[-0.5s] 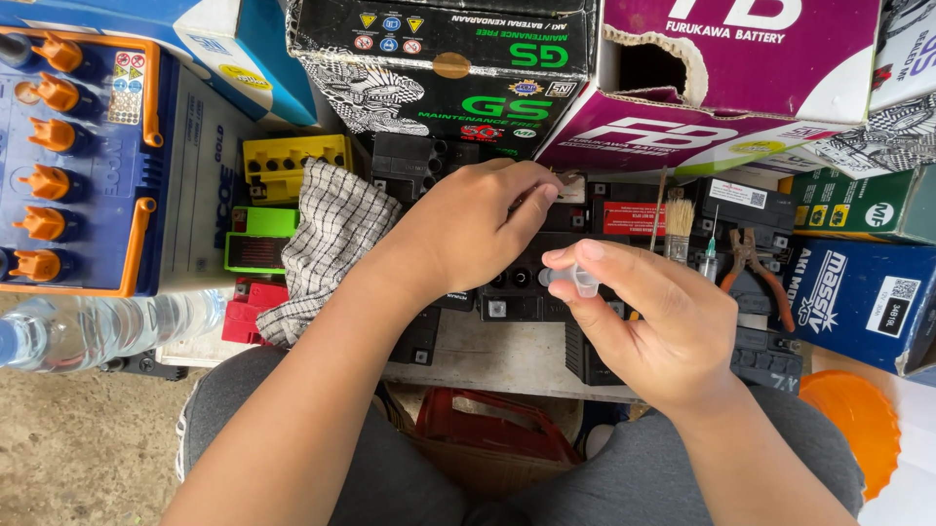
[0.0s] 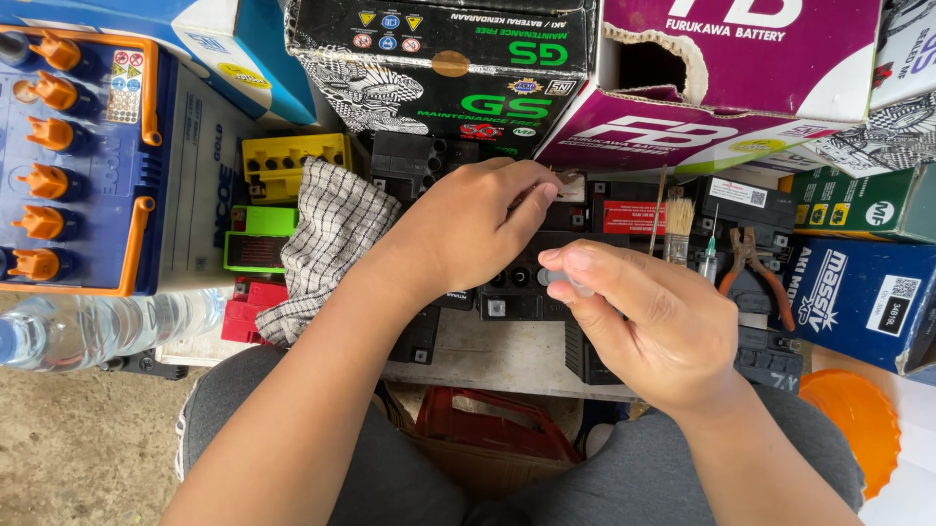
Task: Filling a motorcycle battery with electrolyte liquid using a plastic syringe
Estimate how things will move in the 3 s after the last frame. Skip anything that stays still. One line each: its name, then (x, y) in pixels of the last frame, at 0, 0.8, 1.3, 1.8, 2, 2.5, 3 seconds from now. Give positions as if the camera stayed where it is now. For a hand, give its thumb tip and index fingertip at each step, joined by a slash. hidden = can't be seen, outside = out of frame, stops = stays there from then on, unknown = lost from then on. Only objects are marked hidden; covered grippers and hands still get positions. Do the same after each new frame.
right hand: (567, 280)/(579, 253) (555, 278)/(568, 250) (555, 277)/(568, 251) (550, 278)/(570, 250) (550, 278)/(559, 249) (547, 276)/(553, 250) (563, 284)/(577, 248)

